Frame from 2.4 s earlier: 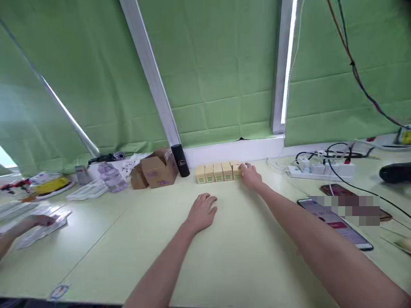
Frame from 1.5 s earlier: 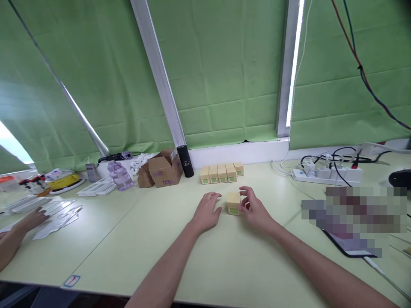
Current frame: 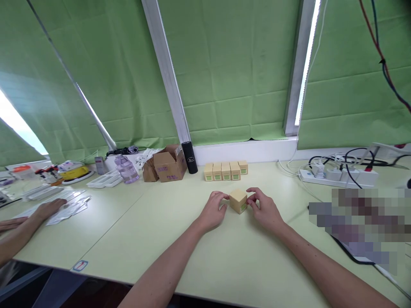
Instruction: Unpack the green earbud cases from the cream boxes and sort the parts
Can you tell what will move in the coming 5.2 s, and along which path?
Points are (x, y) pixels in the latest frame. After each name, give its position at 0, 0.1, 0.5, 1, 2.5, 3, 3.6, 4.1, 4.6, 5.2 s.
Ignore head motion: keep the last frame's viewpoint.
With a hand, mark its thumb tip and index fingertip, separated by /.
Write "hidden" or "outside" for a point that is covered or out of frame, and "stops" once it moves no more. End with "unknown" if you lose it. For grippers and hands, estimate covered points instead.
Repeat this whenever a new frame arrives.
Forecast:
left hand: (224, 206)/(230, 200) (224, 205)/(230, 201) (224, 203)/(228, 197) (238, 209)/(230, 192) (232, 201)/(237, 195) (234, 202)/(237, 195) (236, 205)/(239, 195) (237, 207)/(239, 196) (235, 206)/(236, 194) (233, 206)/(238, 196)
right hand: (251, 202)/(246, 193) (251, 201)/(247, 193) (252, 202)/(246, 189) (253, 204)/(246, 192) (247, 204)/(247, 191) (246, 203)/(247, 193) (245, 204)/(248, 193) (246, 204)/(248, 195) (254, 194)/(254, 190) (258, 190)/(256, 183)

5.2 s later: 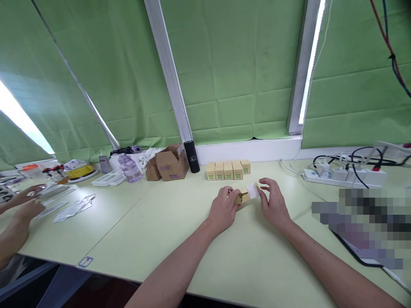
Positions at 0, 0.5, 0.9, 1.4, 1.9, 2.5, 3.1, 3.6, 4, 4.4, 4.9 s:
small cream box with green label: (243, 197) (244, 197) (243, 196) (241, 196) (239, 196) (241, 198) (237, 196) (231, 186) stops
green earbud case shell: hidden (241, 196) (241, 197) (241, 197) (241, 196) (246, 199) (248, 194) (259, 191) (257, 194) (255, 198) (257, 198)
clear plastic cover: hidden hidden hidden hidden hidden hidden (243, 195) (257, 196) (256, 201) (253, 202) hidden
left hand: (236, 205)/(240, 195) (237, 207)/(241, 188) (236, 207)/(240, 187) (236, 206)/(239, 187) (237, 206)/(239, 187) (238, 208)/(243, 190) (235, 205)/(238, 186) (230, 196)/(225, 178) (230, 188)/(220, 179) (224, 185)/(223, 182) (226, 186)/(228, 184)
right hand: (261, 189)/(259, 182) (265, 195)/(253, 185) (261, 199)/(247, 192) (255, 201)/(254, 203) (252, 204)/(244, 198) (248, 198)/(247, 201) (253, 190)/(253, 194) (264, 185)/(264, 189) (260, 189)/(258, 192) (257, 191)/(255, 192) (250, 195)/(247, 192)

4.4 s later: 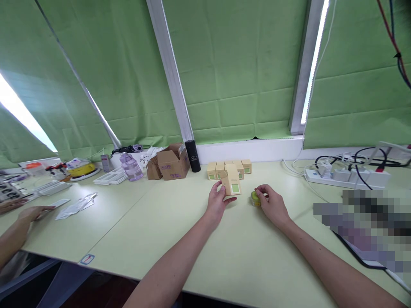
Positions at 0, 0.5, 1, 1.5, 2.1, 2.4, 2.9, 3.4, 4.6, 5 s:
small cream box with green label: (232, 184) (232, 185) (242, 188) (245, 186) (245, 186) (246, 187) (245, 189) stops
left hand: (225, 185)/(223, 182) (227, 186)/(228, 184) (232, 187)/(235, 185) (243, 201)/(238, 184) (243, 201)/(239, 184) (243, 200)/(239, 185) (243, 200)/(239, 186) (241, 203)/(238, 185) (246, 207)/(237, 186) (240, 195)/(234, 187)
right hand: (258, 191)/(256, 192) (251, 195)/(248, 191) (246, 197)/(248, 187) (249, 194)/(251, 184) (248, 195)/(249, 189) (247, 196)/(250, 190) (247, 195)/(250, 189) (250, 192)/(252, 186) (250, 190)/(251, 189) (248, 193)/(248, 190)

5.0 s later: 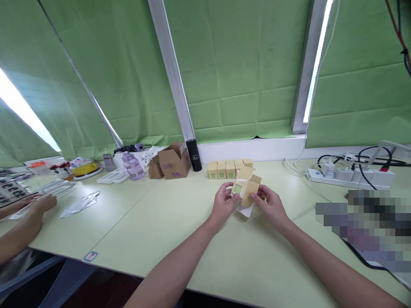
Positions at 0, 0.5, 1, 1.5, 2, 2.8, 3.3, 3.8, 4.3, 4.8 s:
small cream box with green label: (246, 190) (245, 190) (246, 189) (251, 192) (249, 188) (203, 185) stops
green earbud case shell: (260, 197) (260, 197) (260, 197) (260, 197) (260, 197) (260, 197) (258, 196) (259, 196) (257, 189) (249, 188)
clear plastic cover: hidden hidden hidden hidden hidden (258, 201) (257, 202) (258, 202) (256, 195) (248, 192)
left hand: (242, 194)/(235, 186) (238, 193)/(232, 186) (239, 194)/(234, 187) (239, 199)/(243, 199) (237, 196)/(240, 194) (199, 184)/(196, 185) (197, 186)/(195, 188) (196, 186)/(193, 187) (198, 180)/(195, 177) (240, 197)/(239, 187)
right hand: (250, 192)/(250, 189) (250, 193)/(252, 188) (251, 193)/(253, 189) (258, 196)/(259, 185) (252, 193)/(257, 185) (257, 196)/(259, 184) (260, 206)/(258, 193) (260, 204)/(259, 194) (255, 197)/(256, 188) (256, 190)/(254, 190)

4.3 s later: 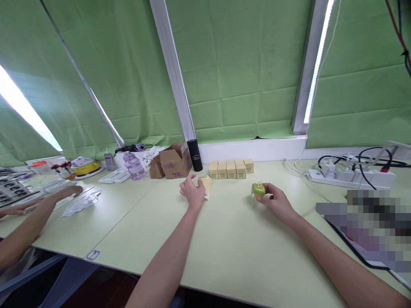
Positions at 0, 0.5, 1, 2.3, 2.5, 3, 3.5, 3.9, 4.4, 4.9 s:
green earbud case shell: (259, 189) (250, 188) (248, 191) (243, 196) (243, 198) (242, 197) (235, 191) (233, 192) stops
clear plastic cover: (258, 195) (249, 191) (249, 193) (249, 198) (249, 200) (248, 199) (255, 191) (268, 186) (272, 185) (272, 184)
white earbud case: hidden (250, 191) (250, 193) hidden hidden hidden hidden (236, 197) stops
left hand: (199, 180)/(196, 177) (242, 197)/(240, 187) (243, 198)/(241, 188) (239, 192)/(240, 191) (238, 193)/(239, 194) (236, 194)/(239, 195) (230, 188)/(231, 190) (230, 187)/(228, 191) stops
right hand: (256, 197)/(257, 188) (257, 190)/(255, 189) (257, 194)/(253, 192) (246, 203)/(251, 190) (245, 206)/(246, 192) (246, 204)/(246, 191) (259, 197)/(257, 183) (271, 190)/(271, 181) (276, 188)/(276, 180) (275, 188)/(277, 179)

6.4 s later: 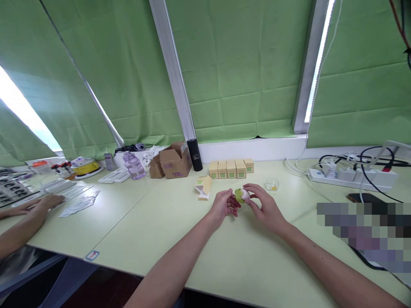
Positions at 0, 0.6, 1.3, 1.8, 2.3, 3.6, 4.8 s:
green earbud case shell: (239, 195) (247, 192) (244, 194) (242, 194) hidden (242, 195) (237, 191)
white earbud case: (245, 194) (247, 194) (250, 194) (245, 197) (245, 195) (251, 189) (259, 173)
left hand: (234, 188)/(236, 198) (234, 187)/(232, 194) (241, 194)/(239, 189) (243, 195)/(244, 190) (242, 195)/(243, 190) (244, 199)/(241, 189) (237, 195)/(234, 185)
right hand: (248, 198)/(243, 191) (251, 190)/(248, 192) (246, 199)/(252, 191) (246, 201)/(245, 192) (249, 199)/(241, 192) (252, 189)/(249, 188) (258, 176)/(254, 168)

